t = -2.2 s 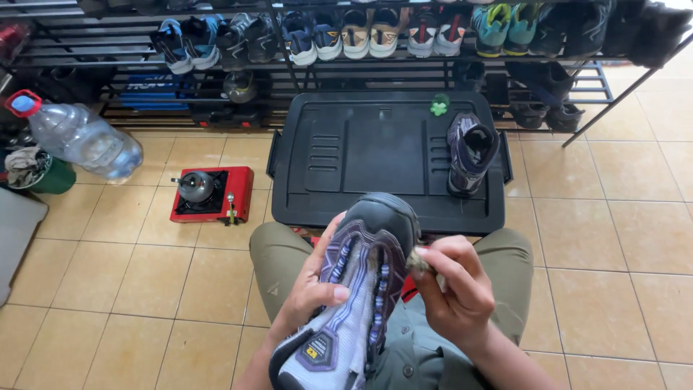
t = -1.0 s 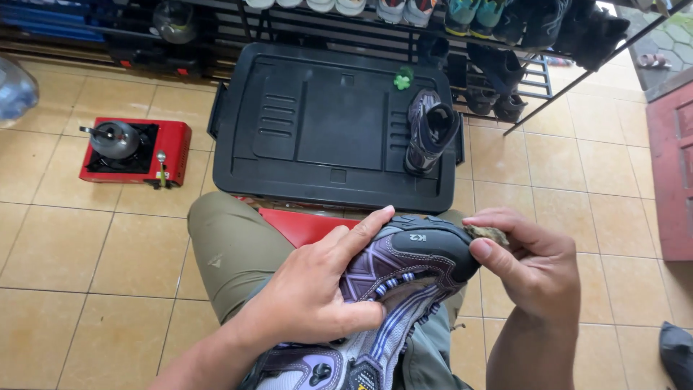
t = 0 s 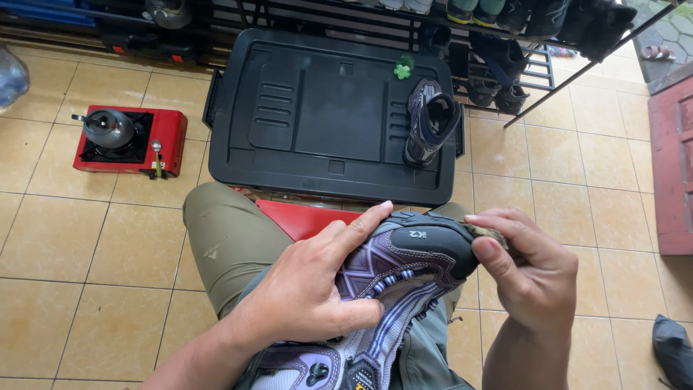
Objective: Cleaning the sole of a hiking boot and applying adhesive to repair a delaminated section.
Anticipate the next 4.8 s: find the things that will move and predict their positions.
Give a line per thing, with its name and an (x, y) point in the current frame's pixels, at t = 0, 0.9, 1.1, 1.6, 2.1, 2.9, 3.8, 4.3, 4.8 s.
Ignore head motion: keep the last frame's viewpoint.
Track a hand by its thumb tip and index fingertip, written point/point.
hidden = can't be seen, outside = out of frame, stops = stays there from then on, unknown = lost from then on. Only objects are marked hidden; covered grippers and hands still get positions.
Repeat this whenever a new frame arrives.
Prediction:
purple hiking boot: (384, 301) (403, 318) (407, 319) (407, 317) (401, 319) (408, 332) (409, 330) (391, 314) (387, 306)
small dirty rag: (487, 234) (473, 239) (478, 246) (492, 232) (483, 275) (432, 259) (505, 300) (498, 283) (473, 246)
left hand: (370, 307)/(389, 203) (396, 329)/(419, 228) (400, 330)/(423, 229) (396, 328)/(421, 227) (397, 328)/(419, 227) (406, 342)/(426, 246) (401, 346)/(408, 269) (385, 330)/(386, 251) (379, 318)/(385, 249)
right hand: (477, 242)/(475, 221) (467, 257)/(450, 237) (467, 261)/(455, 243) (489, 249)/(475, 213) (502, 277)/(474, 260) (442, 267)/(423, 255) (510, 303)/(492, 297) (500, 293)/(487, 277) (477, 257)/(461, 242)

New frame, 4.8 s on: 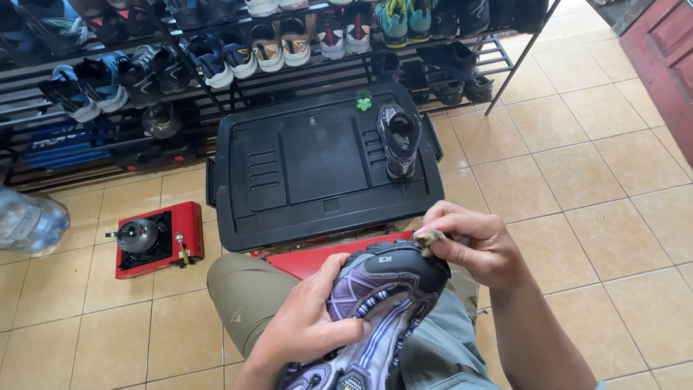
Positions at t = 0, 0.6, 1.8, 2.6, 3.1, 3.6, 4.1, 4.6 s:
purple hiking boot: (374, 314) (369, 316) (316, 285) (307, 282) (309, 281) (301, 284) (283, 285) (288, 216)
small dirty rag: (430, 238) (412, 232) (342, 203) (332, 287) (341, 283) (344, 288) (356, 313) (370, 232)
left hand: (364, 327)/(362, 264) (361, 325)/(364, 257) (307, 255)/(322, 237) (278, 270)/(288, 256) (278, 265)/(287, 250) (272, 260)/(282, 242) (255, 261)/(268, 235) (239, 245)/(253, 215)
right hand: (435, 247)/(419, 238) (416, 236)/(401, 233) (346, 204)/(342, 194) (339, 291)/(333, 280) (346, 288)/(342, 278) (349, 290)/(344, 281) (365, 314)/(355, 303) (369, 234)/(361, 228)

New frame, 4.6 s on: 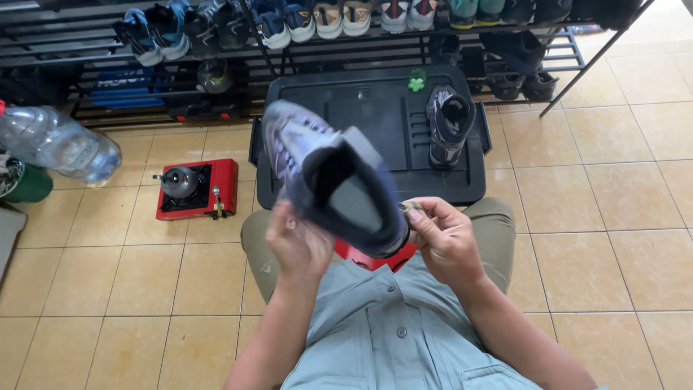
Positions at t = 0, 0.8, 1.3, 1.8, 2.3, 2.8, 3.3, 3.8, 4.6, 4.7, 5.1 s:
purple hiking boot: (334, 179) (354, 162) (365, 177) (367, 180) (372, 183) (378, 185) (402, 225) (402, 231) (415, 234) (415, 234) (422, 228)
small dirty rag: (412, 208) (372, 226) (381, 239) (374, 234) (370, 238) (372, 239) (396, 230) (392, 193) (382, 194) (389, 186) (418, 138)
left hand: (284, 198)/(300, 172) (333, 157)/(351, 161) (345, 169)/(363, 176) (346, 174)/(362, 182) (363, 177)/(346, 193) (380, 181)/(346, 186) (412, 264)/(376, 202) (403, 278)/(370, 203) (403, 287)/(375, 201) (408, 290)/(382, 201) (395, 296)/(369, 199)
right hand: (410, 209)/(403, 203) (375, 228)/(371, 219) (386, 242)/(380, 233) (378, 238)/(378, 231) (373, 241)/(373, 238) (374, 243)/(373, 237) (402, 234)/(398, 224) (393, 197)/(394, 192) (388, 197)/(388, 195) (391, 185)/(391, 182) (419, 138)/(419, 135)

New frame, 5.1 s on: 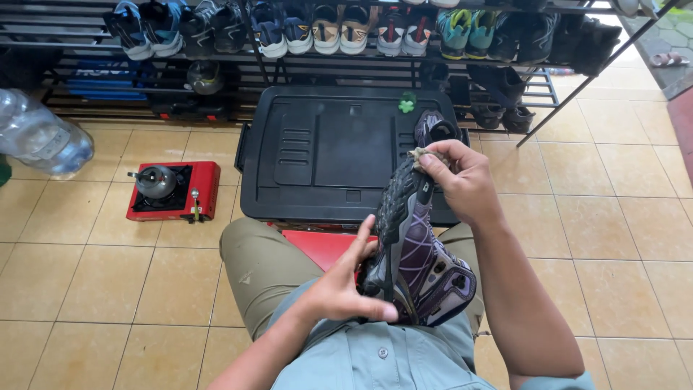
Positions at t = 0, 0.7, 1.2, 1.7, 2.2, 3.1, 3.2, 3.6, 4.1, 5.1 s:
purple hiking boot: (420, 247) (416, 253) (423, 257) (433, 263) (439, 276) (424, 265) (425, 263) (423, 262) (419, 259) (401, 256)
small dirty rag: (420, 158) (416, 178) (439, 190) (450, 170) (451, 178) (428, 211) (441, 194) (443, 179) (412, 210) (406, 164)
left hand: (392, 314)/(367, 214) (410, 280)/(392, 217) (414, 288)/(403, 223) (419, 302)/(407, 226) (422, 314)/(414, 239) (410, 295)/(399, 223) (411, 295)/(400, 223) (409, 295)/(399, 222) (408, 284)/(396, 221) (380, 268)/(388, 222)
right hand: (421, 158)/(421, 155) (421, 182)/(423, 181) (441, 200)/(445, 195) (456, 173)/(456, 172) (459, 178)/(455, 181) (431, 214)/(436, 216) (446, 198)/(450, 196) (452, 182)/(447, 184) (416, 217)/(422, 217) (404, 164)/(404, 156)

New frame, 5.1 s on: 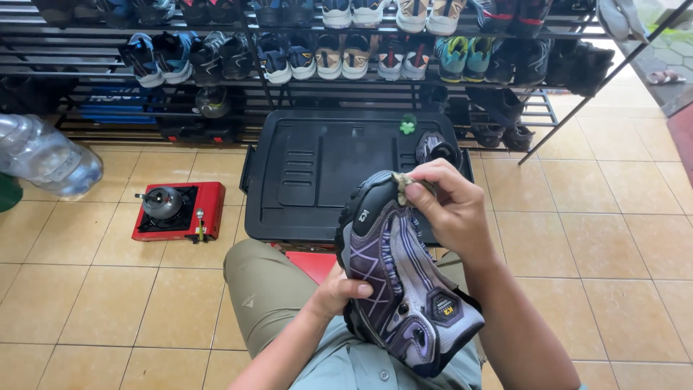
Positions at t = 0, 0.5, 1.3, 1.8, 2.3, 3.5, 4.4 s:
purple hiking boot: (401, 276) (355, 234) (378, 177) (380, 178) hidden hidden hidden
red folding chair: (314, 264) (314, 264) (356, 254) (351, 289) hidden hidden hidden
left hand: (379, 288)/(387, 242) (330, 219)/(351, 223) (349, 251)/(343, 256) (349, 297)/(339, 301) (143, 313)/(246, 295) outside outside
right hand: (401, 185)/(401, 178) (406, 221)/(408, 217) (367, 202)/(381, 193) (374, 205)/(383, 185) (263, 235)/(257, 205) outside outside

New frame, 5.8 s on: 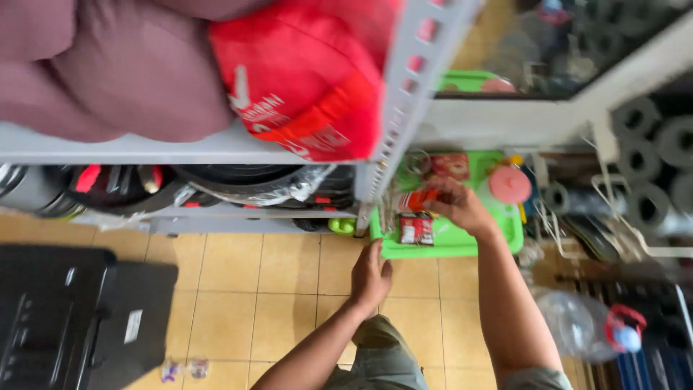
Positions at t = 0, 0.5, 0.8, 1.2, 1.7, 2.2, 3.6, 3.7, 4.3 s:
small orange adhesive box: (418, 200) outside outside outside outside outside outside outside outside
left hand: (387, 263)/(381, 239) outside outside outside outside outside outside outside outside
right hand: (426, 207)/(428, 186) outside outside outside outside outside outside outside outside

